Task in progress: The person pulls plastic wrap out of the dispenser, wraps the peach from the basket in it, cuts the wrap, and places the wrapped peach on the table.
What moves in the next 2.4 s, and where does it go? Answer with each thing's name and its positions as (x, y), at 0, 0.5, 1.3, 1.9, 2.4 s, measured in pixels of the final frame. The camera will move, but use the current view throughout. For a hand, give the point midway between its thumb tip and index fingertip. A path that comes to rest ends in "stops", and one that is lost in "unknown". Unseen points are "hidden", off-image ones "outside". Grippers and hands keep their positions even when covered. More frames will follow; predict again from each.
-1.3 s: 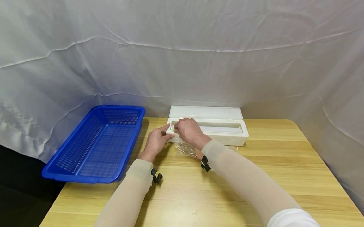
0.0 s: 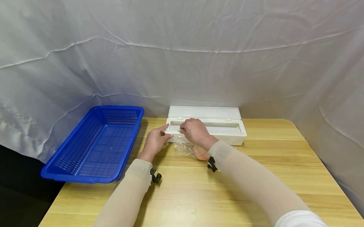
small green slide cutter: (180, 131) (182, 130) (190, 131) (197, 131) hidden
right hand: (181, 132) (183, 131) (191, 132) (198, 132) unknown

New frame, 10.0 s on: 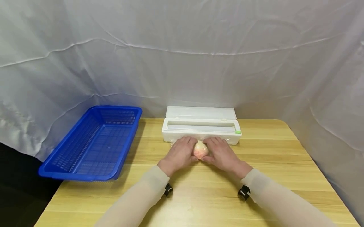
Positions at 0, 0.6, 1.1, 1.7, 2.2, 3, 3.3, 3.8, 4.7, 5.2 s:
pink and yellow peach: (200, 150) (198, 160) (198, 163) (199, 161) (200, 157) (199, 159) (199, 159) (198, 159) (197, 151) (196, 153)
clear plastic wrap sheet: (200, 149) (199, 159) (199, 164) (196, 162) (192, 157) (189, 156) (189, 156) (189, 157) (188, 145) (186, 145)
left hand: (198, 150) (199, 160) (197, 159) (197, 156) (177, 142) (171, 147) (170, 148) (168, 152) (196, 150) (195, 144)
right hand: (203, 151) (203, 161) (203, 158) (199, 159) (200, 157) (200, 158) (200, 157) (199, 158) (197, 152) (197, 154)

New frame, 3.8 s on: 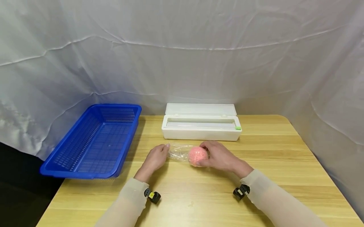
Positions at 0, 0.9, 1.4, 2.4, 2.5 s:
pink and yellow peach: (198, 156) (196, 148) (196, 150) (198, 151) (200, 153)
clear plastic wrap sheet: (189, 154) (187, 142) (186, 142) (196, 149) (196, 152)
left hand: (168, 149) (196, 147) (195, 141) (172, 127) unknown

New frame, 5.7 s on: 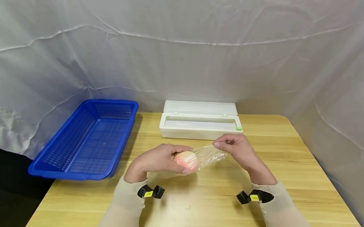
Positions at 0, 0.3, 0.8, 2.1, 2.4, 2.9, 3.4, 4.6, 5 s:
pink and yellow peach: (186, 162) (187, 162) (190, 161) (201, 156) (204, 157) (203, 158) (204, 160) (210, 167) (211, 168)
clear plastic wrap sheet: (199, 158) (199, 158) (201, 158) (207, 150) (212, 147) (212, 148) (214, 152) (215, 159) (212, 160)
left hand: (193, 161) (194, 161) (196, 159) (207, 150) (210, 154) (205, 159) (206, 160) (209, 168) (210, 169)
right hand: (215, 145) (216, 141) (217, 140) (205, 140) (209, 141) (210, 140) (222, 136) (211, 144) (209, 146)

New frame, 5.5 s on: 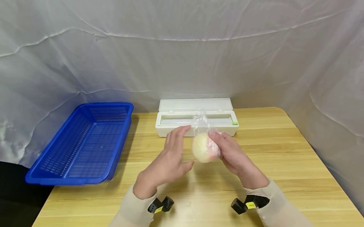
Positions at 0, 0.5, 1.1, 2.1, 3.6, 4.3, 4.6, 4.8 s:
pink and yellow peach: (205, 148) (200, 149) (201, 152) (196, 152) (189, 144) stops
clear plastic wrap sheet: (204, 136) (200, 136) (201, 140) (195, 142) (188, 138) stops
left hand: (195, 147) (208, 147) (207, 144) (197, 138) (190, 134) stops
right hand: (207, 135) (201, 141) (203, 141) (198, 141) (194, 144) (193, 145) (194, 144) (195, 143)

